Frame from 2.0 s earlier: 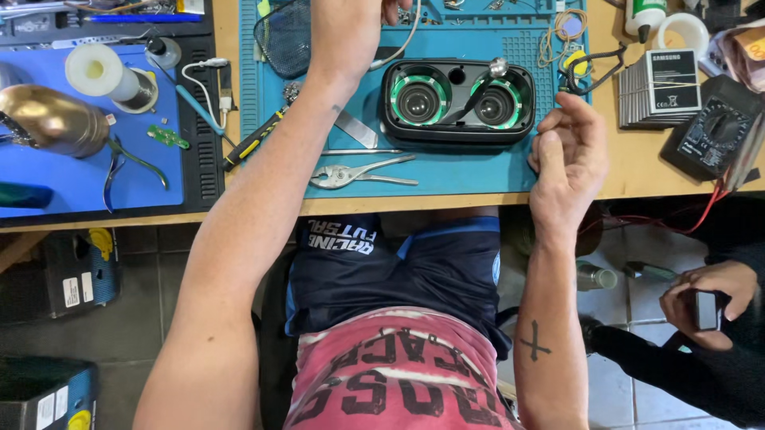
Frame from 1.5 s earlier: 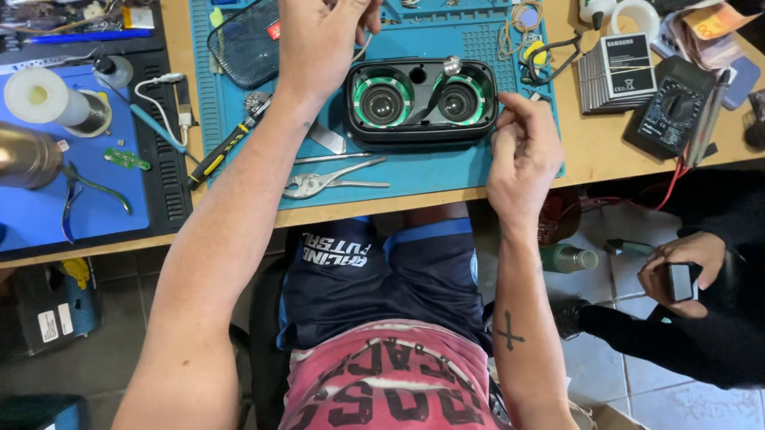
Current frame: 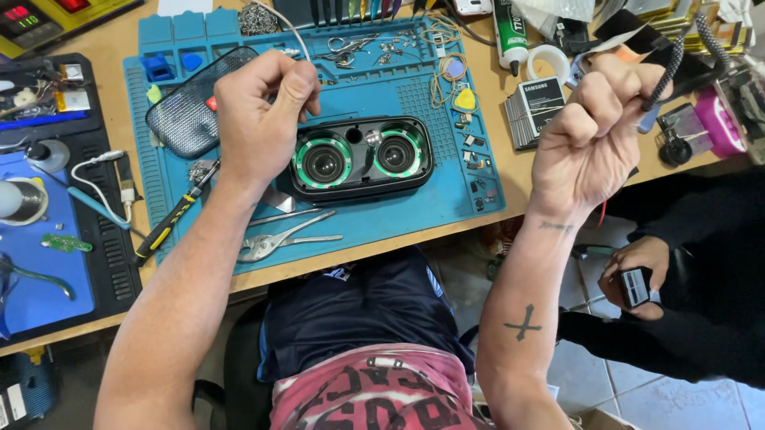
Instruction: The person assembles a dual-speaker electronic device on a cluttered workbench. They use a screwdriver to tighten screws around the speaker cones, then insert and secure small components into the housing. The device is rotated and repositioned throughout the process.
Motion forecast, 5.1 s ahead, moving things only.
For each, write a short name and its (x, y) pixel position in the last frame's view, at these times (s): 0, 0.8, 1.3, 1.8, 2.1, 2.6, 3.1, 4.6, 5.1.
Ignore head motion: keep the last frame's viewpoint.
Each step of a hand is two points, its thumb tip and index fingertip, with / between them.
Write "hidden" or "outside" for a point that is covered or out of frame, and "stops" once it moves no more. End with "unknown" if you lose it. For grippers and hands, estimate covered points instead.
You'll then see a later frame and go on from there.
black screwdriver with silver cap: (371, 150) (371, 150) (371, 150) (363, 151) (365, 153) (374, 147) (370, 150) (353, 152) (353, 151)
black braided cord strap: (681, 50) (466, 91) (423, 100) stops
left hand: (310, 63)/(315, 97) (326, 81)/(326, 111) (388, 162)/(367, 120) (383, 152)/(364, 149) (369, 143)/(354, 159) (387, 162)/(356, 155) (394, 177)/(368, 148) (394, 131)/(372, 159) (394, 131)/(369, 155)
right hand: (641, 100)/(659, 106) (470, 115)/(473, 118) (476, 117)/(467, 114) (359, 140)/(361, 139) (361, 147)/(362, 142) (369, 141)/(374, 136) (369, 139)/(370, 143) (385, 123)/(361, 134) (381, 130)/(364, 130)

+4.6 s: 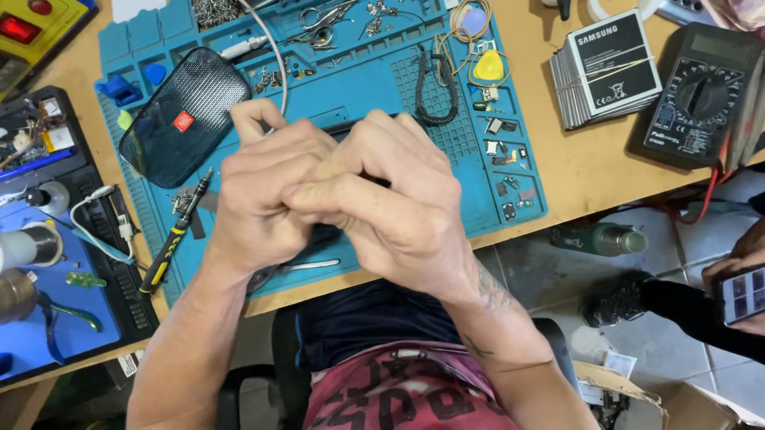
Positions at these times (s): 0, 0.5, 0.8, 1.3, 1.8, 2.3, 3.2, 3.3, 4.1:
black dual-speaker housing with green rings: (341, 179) (341, 179) (341, 179) (341, 179) (341, 179) (341, 179) (339, 185) (337, 184) (322, 187)
black screwdriver with silver cap: (305, 197) (304, 196) (316, 207) (319, 196) (334, 197) (210, 131) (265, 111) (270, 106) (271, 89)
left hand: (330, 189)/(331, 204) (333, 187)/(325, 200) (307, 190)/(325, 209) (279, 214)/(306, 204) (336, 185)/(325, 222) (190, 176)/(240, 149) (276, 106)/(282, 92) (277, 105)/(286, 89) (270, 96)/(287, 75)
right hand: (318, 177)/(289, 196) (310, 191)/(291, 190) (307, 203)/(298, 208) (308, 193)/(309, 200) (310, 203)/(312, 206) (360, 242)/(377, 101) (366, 245)/(412, 103) (368, 247)/(413, 104) (371, 243)/(400, 112)

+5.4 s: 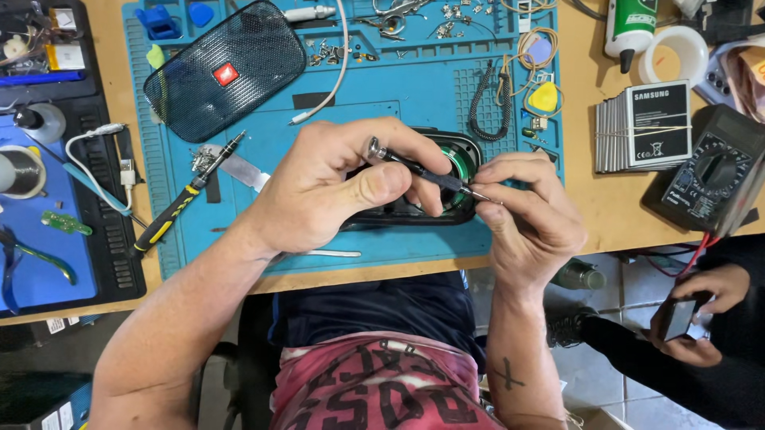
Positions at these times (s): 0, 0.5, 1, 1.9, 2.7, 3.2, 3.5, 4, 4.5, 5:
black screwdriver with silver cap: (421, 170) (423, 178) (405, 178) (405, 190) (410, 187) (451, 119) (463, 123) (466, 129) (487, 147) (489, 135)
left hand: (407, 173)/(444, 167) (421, 186)/(449, 180) (416, 177)/(431, 180) (420, 197)/(435, 191) (428, 194)/(437, 192) (478, 132)/(471, 130) (489, 138)/(474, 135) (491, 144)/(473, 140) (495, 130)/(475, 151) (496, 134)/(490, 143)
right hand: (482, 200)/(477, 190) (494, 188)/(482, 185) (459, 195)/(454, 204) (465, 190)/(454, 197) (459, 191)/(458, 191) (435, 210)/(518, 120) (427, 215)/(517, 123) (425, 217)/(514, 127) (430, 217)/(515, 127) (496, 104)/(484, 104)

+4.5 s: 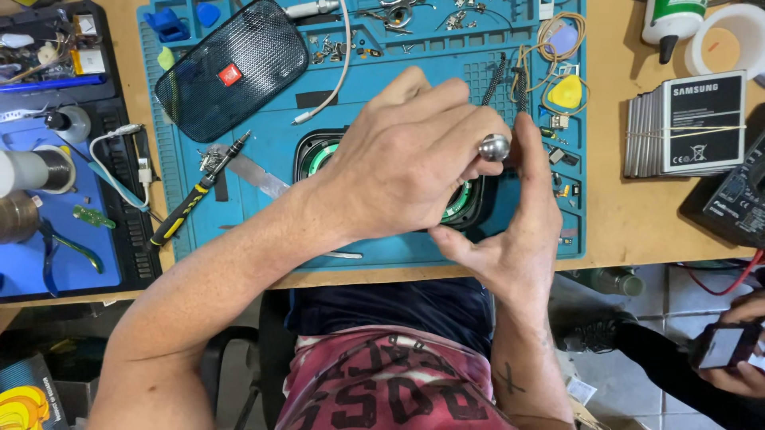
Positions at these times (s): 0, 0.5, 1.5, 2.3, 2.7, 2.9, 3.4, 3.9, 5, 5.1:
black screwdriver with silver cap: (488, 150) (488, 137) (479, 139) (486, 141) (478, 142) (473, 143) (480, 148) (488, 147) (482, 137) (487, 138)
left hand: (497, 131)/(475, 154) (500, 135)/(494, 145) (481, 176)/(481, 149) (509, 153)/(483, 162) (504, 147)/(491, 169) (502, 219)/(508, 133) (509, 159)/(485, 172) (495, 148)/(490, 171) (501, 159)/(458, 149) (507, 147)/(471, 151)
right hand: (433, 221)/(530, 123) (491, 106)/(479, 104) (450, 112)/(499, 112) (481, 145)/(499, 135) (457, 153)/(480, 138) (461, 133)/(485, 133) (477, 130)/(481, 127) (476, 142)/(500, 142) (471, 101)/(501, 132) (477, 107)/(507, 138)

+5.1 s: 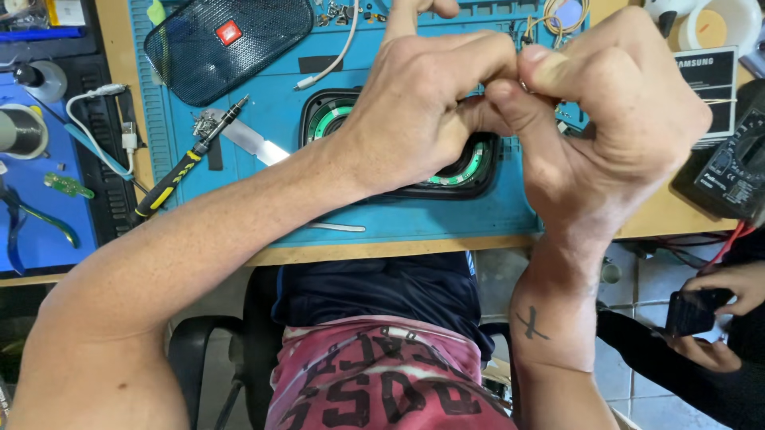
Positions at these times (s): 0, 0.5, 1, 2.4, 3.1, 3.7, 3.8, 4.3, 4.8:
black screwdriver with silver cap: (510, 86) (512, 78) (507, 84) outside (378, 4) (381, 10) (383, 12) (375, 7) (388, 7)
left hand: (530, 96)/(493, 100) (529, 128)/(528, 75) (533, 103)/(487, 97) (493, 37)/(470, 16) (396, 12)/outside (392, 16)/(401, 11) (395, 18)/(403, 13) (391, 14)/(401, 2) (397, 10)/(413, 6)
right hand: (503, 53)/(532, 84) (498, 51)/(534, 80) (498, 55)/(538, 83) (511, 168)/(555, 82) (464, 201)/(476, 109) (469, 198)/(474, 112) (471, 198)/(475, 113) (479, 191)/(477, 112) (491, 175)/(492, 107)

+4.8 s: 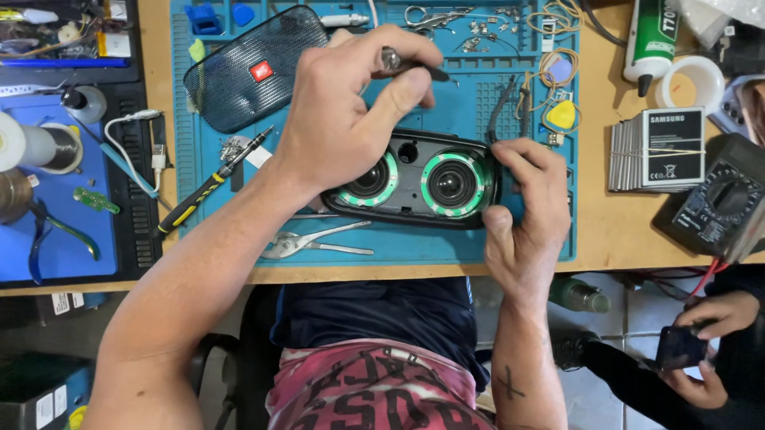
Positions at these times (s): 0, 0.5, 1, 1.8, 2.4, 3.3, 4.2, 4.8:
black screwdriver with silver cap: (415, 68) (473, 175) (474, 174) (471, 187) (467, 180) (486, 220) (508, 231) (506, 224)
left hand: (423, 71)/(435, 68) (485, 183)/(499, 175) (488, 183)/(501, 178) (491, 197)/(502, 186) (484, 192)/(490, 185) (497, 206)/(493, 225) (523, 246)/(500, 237) (477, 203)/(479, 236)
right hand: (497, 212)/(496, 150) (507, 192)/(506, 175) (504, 188)/(504, 186) (503, 188)/(503, 184) (486, 210)/(502, 175) (535, 185)/(515, 182) (495, 208)/(500, 209) (511, 205)/(502, 213)

